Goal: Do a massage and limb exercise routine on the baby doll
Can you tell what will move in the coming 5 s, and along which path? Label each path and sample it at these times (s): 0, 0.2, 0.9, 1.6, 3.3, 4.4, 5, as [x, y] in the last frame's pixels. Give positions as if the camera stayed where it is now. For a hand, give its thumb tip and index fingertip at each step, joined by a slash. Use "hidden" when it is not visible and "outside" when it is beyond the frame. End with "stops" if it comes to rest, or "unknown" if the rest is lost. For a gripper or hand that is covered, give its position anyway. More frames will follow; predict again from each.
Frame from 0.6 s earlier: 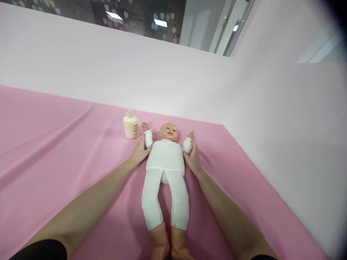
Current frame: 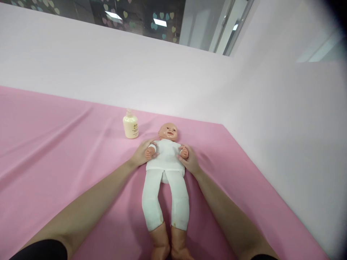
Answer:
right hand: [178, 155]/[181, 144] [184, 149]/[189, 139] [185, 149]/[189, 140] [184, 150]/[188, 141] [183, 150]/[191, 139] [184, 151]/[189, 140] [179, 156]/[186, 140]

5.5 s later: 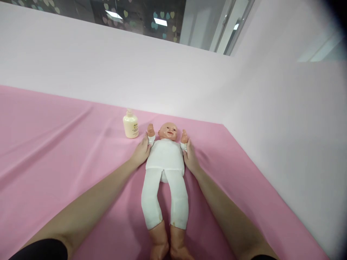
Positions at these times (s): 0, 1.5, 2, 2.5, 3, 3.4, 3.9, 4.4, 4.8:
left hand: [151, 144]/[147, 131] [150, 145]/[150, 138] [150, 146]/[148, 139] [151, 146]/[148, 135] [156, 149]/[156, 139] [150, 145]/[148, 133] [150, 145]/[153, 139] stops

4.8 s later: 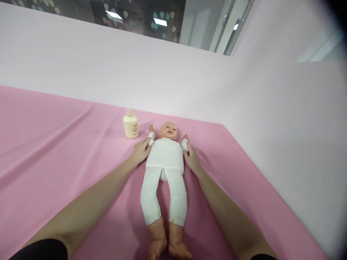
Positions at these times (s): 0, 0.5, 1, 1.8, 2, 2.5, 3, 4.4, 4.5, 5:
left hand: [151, 145]/[151, 138] [150, 145]/[151, 138] [151, 145]/[148, 133] [153, 149]/[155, 142] [152, 149]/[155, 143] [154, 149]/[156, 143] [155, 152]/[156, 145] [150, 145]/[150, 137] [150, 144]/[150, 137] [150, 145]/[148, 140]
right hand: [185, 150]/[186, 142] [185, 150]/[187, 142] [184, 151]/[188, 141] [181, 156]/[180, 149] [184, 158]/[180, 147] [184, 158]/[182, 144] [184, 159]/[181, 145] [186, 149]/[187, 141] stops

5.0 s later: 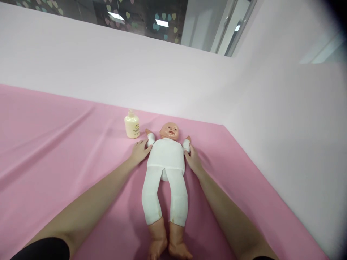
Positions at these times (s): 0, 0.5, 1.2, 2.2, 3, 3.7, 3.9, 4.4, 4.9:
left hand: [151, 145]/[149, 140] [152, 146]/[149, 132] [152, 147]/[152, 142] [151, 145]/[151, 138] [152, 145]/[150, 138] [152, 148]/[152, 135] [152, 149]/[154, 144] [151, 148]/[152, 141] [151, 145]/[150, 141]
right hand: [186, 150]/[188, 142] [184, 151]/[193, 139] [186, 153]/[186, 146] [188, 149]/[190, 140] [187, 150]/[187, 144] [186, 152]/[193, 139] [186, 154]/[184, 149] [186, 152]/[188, 146] [187, 149]/[192, 145]

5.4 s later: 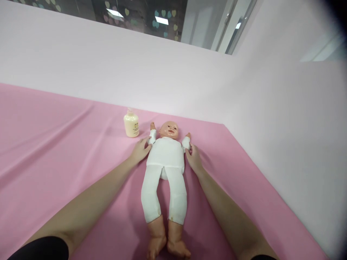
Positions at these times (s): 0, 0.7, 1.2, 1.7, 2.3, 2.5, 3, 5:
left hand: [151, 144]/[151, 137] [151, 144]/[151, 138] [152, 145]/[151, 137] [155, 149]/[154, 141] [153, 147]/[153, 140] [151, 145]/[150, 140] [150, 144]/[152, 139] [145, 137]/[144, 135]

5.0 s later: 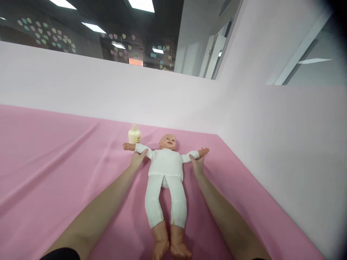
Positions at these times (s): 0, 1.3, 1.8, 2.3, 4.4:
left hand: [147, 149]/[146, 147] [133, 147]/[136, 145] [133, 148]/[136, 146] [133, 148]/[136, 147] [138, 150]/[137, 147]

